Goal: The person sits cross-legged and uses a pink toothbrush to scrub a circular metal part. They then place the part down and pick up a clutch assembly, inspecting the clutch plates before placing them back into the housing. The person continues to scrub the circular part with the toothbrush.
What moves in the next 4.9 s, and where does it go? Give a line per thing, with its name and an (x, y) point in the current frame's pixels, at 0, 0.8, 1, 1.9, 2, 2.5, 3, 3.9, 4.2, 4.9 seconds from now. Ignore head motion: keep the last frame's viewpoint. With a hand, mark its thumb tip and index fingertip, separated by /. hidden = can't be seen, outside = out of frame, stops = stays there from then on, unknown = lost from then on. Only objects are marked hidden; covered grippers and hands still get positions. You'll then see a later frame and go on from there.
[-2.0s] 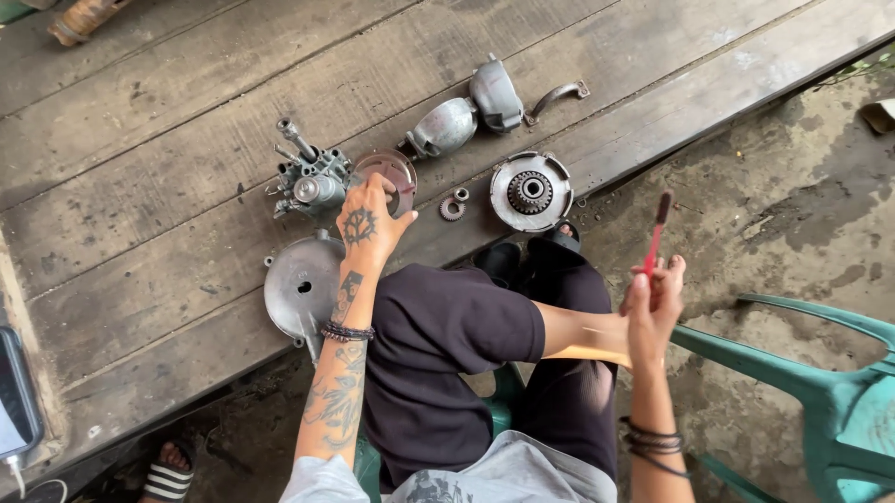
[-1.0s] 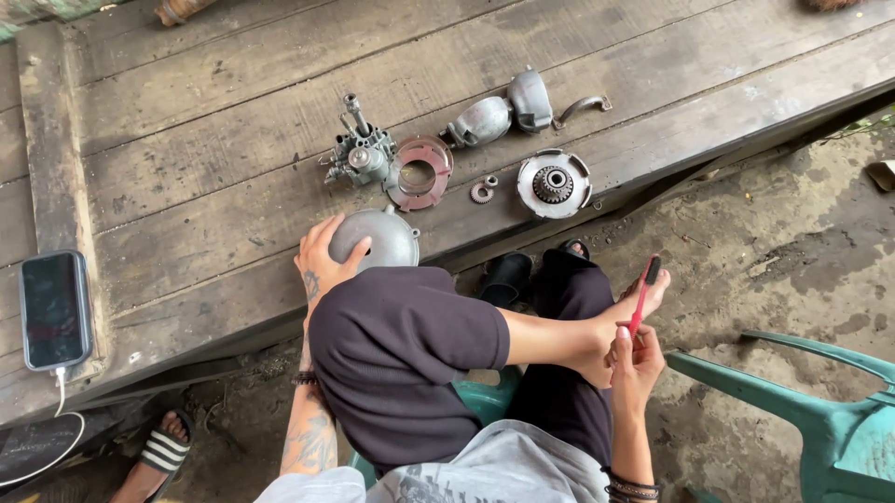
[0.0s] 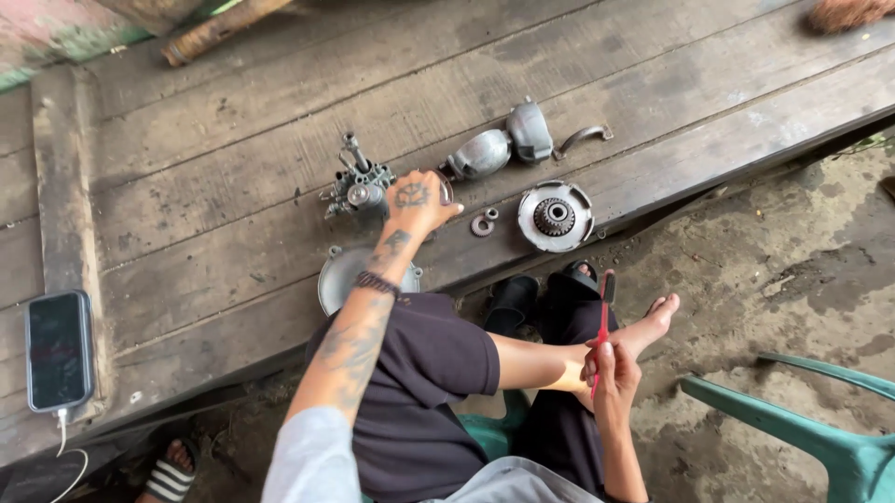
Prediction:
pink toothbrush: (604, 321) (590, 327) (579, 322) (521, 278) (539, 272) (632, 234) (753, 265) (583, 360) (636, 350) (590, 382)
flat grey notched metal ring plate: (427, 191) (439, 186) (453, 191) (456, 196) (447, 195) (565, 218) (632, 242) (572, 274) (572, 293) (561, 290)
left hand: (462, 208)/(433, 201) (455, 218)/(430, 183) (467, 225)/(444, 188) (469, 223)/(458, 194) (477, 225)/(462, 190) (559, 258)/(594, 240) (533, 212)/(591, 131) (529, 285)/(648, 199) (518, 294)/(647, 220) (505, 299)/(635, 218)
right hand: (608, 342)/(589, 348) (592, 356)/(574, 358) (583, 352)/(567, 356) (528, 302)/(515, 312) (542, 300)/(527, 308) (586, 266)/(603, 245) (665, 299)/(679, 286) (594, 390)/(578, 362) (633, 379)/(620, 360) (594, 406)/(583, 378)

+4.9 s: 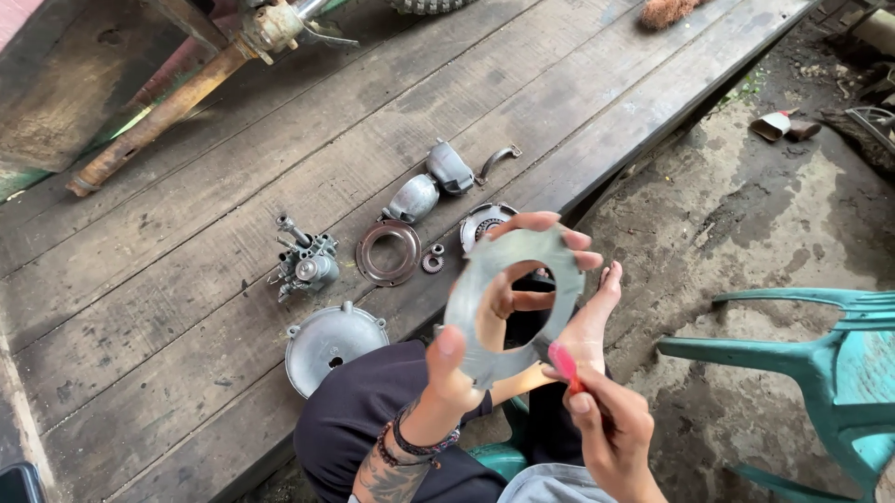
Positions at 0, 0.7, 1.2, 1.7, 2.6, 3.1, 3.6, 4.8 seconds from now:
pink toothbrush: (571, 376) (578, 373) (593, 357) (635, 316) (580, 385) (588, 358) (592, 362) (608, 368)
flat grey notched metal ring plate: (515, 303) (521, 315) (534, 329) (591, 338) (575, 336) (576, 334) (578, 327) (603, 351)
left hand: (461, 330)/(551, 226) (464, 351)/(564, 239) (479, 362)/(561, 226) (620, 424)/(628, 258) (535, 430)/(628, 252) (503, 373)/(630, 260) (514, 391)/(625, 260) (551, 429)/(640, 288)
right hand: (580, 396)/(564, 374) (582, 396)/(560, 370) (595, 380)/(573, 356) (629, 354)/(626, 326) (589, 407)/(590, 378) (596, 382)/(595, 367) (601, 387)/(596, 383) (610, 400)/(604, 372)

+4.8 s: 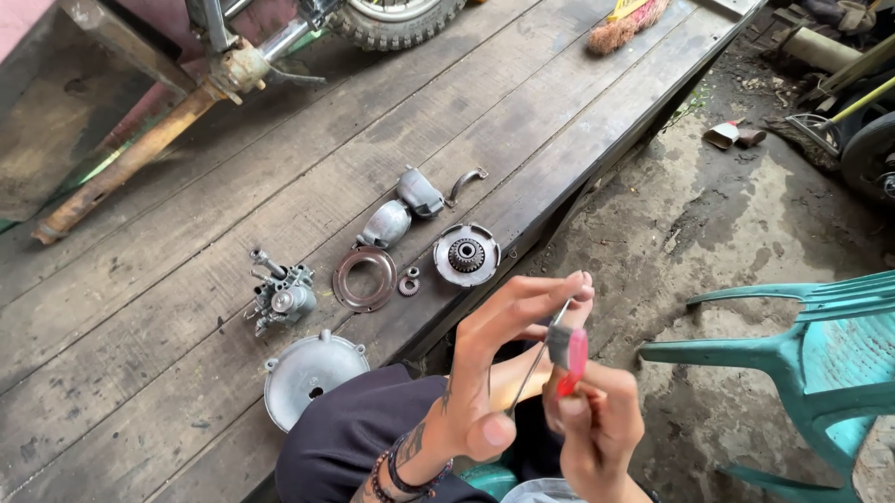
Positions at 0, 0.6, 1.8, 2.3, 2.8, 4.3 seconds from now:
pink toothbrush: (571, 372) (501, 457) (517, 389) (544, 360) (539, 379) (565, 333)
flat grey notched metal ring plate: (543, 349) (499, 368) (442, 318) (475, 334) (452, 323) (467, 338)
left hand: (491, 422)/(578, 291) (433, 471)/(529, 278) (372, 338)/(461, 238) (402, 337)/(508, 253) (370, 336)/(486, 241) (390, 365)/(496, 250)
right hand: (574, 402)/(568, 376) (495, 464)/(489, 459) (530, 421)/(528, 402) (553, 392)/(548, 373) (552, 407)/(550, 385) (570, 369)/(567, 353)

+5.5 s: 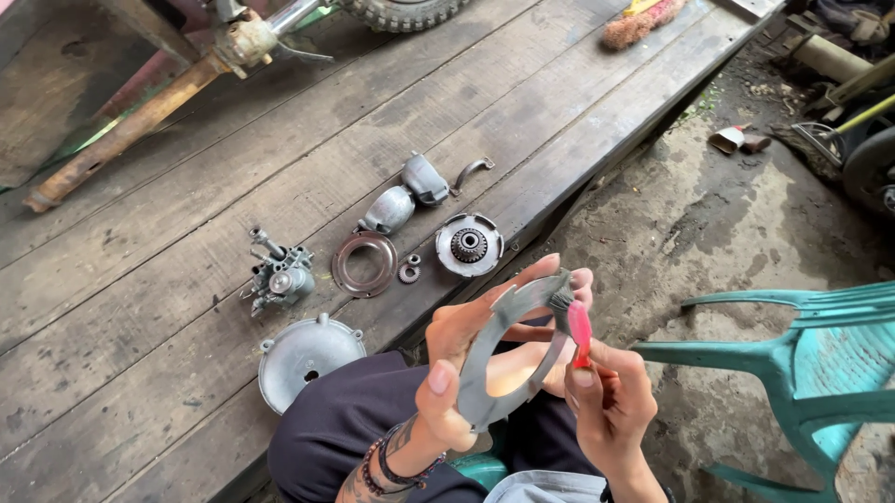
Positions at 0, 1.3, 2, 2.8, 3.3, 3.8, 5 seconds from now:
pink toothbrush: (580, 344) (575, 346) (602, 342) (574, 359) (541, 391) (575, 349) (545, 431)
flat grey notched metal ring plate: (515, 351) (536, 344) (532, 325) (550, 340) (530, 325) (546, 323) (545, 350)
left hand: (451, 363)/(547, 264) (485, 352)/(559, 265) (480, 352)/(567, 249) (503, 372)/(597, 291) (487, 354)/(572, 275) (504, 378)/(587, 294) (493, 407)/(587, 280)
right hand: (587, 371)/(587, 354) (590, 369)/(585, 351) (596, 371)/(592, 355) (581, 385)/(578, 375) (554, 408)/(550, 390) (577, 379)/(574, 368) (559, 442)/(552, 418)

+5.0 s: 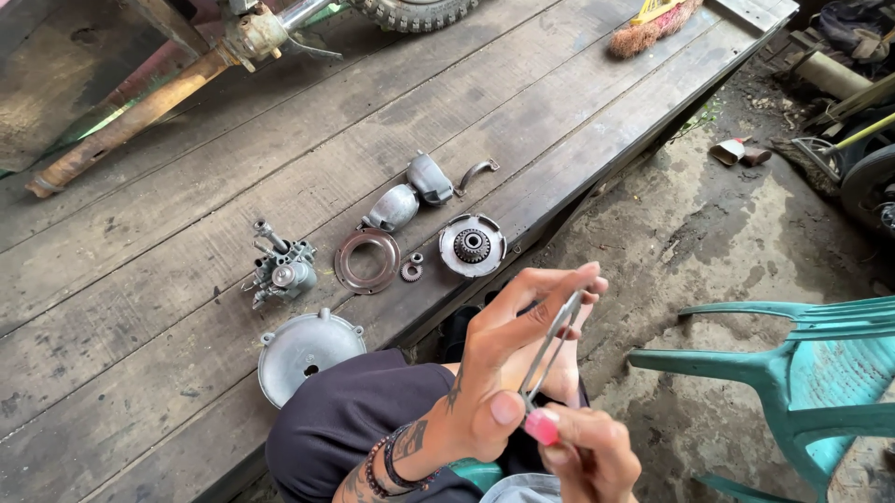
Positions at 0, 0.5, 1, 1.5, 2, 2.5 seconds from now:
pink toothbrush: (545, 429) (532, 418) (519, 419) (558, 362) (560, 357) (541, 377)
flat grey notched metal ring plate: (552, 345) (526, 337) (480, 309) (468, 319) (477, 324) (487, 318)
left hand: (503, 399)/(594, 278) (471, 379)/(565, 266) (410, 324)/(501, 216) (397, 333)/(500, 229) (471, 318)/(504, 242) (418, 317)/(525, 236)
right hand: (558, 441)/(552, 417) (547, 434)/(532, 410) (531, 434)/(528, 413) (566, 390)/(562, 373) (567, 386)/(565, 371) (552, 401)/(551, 381)

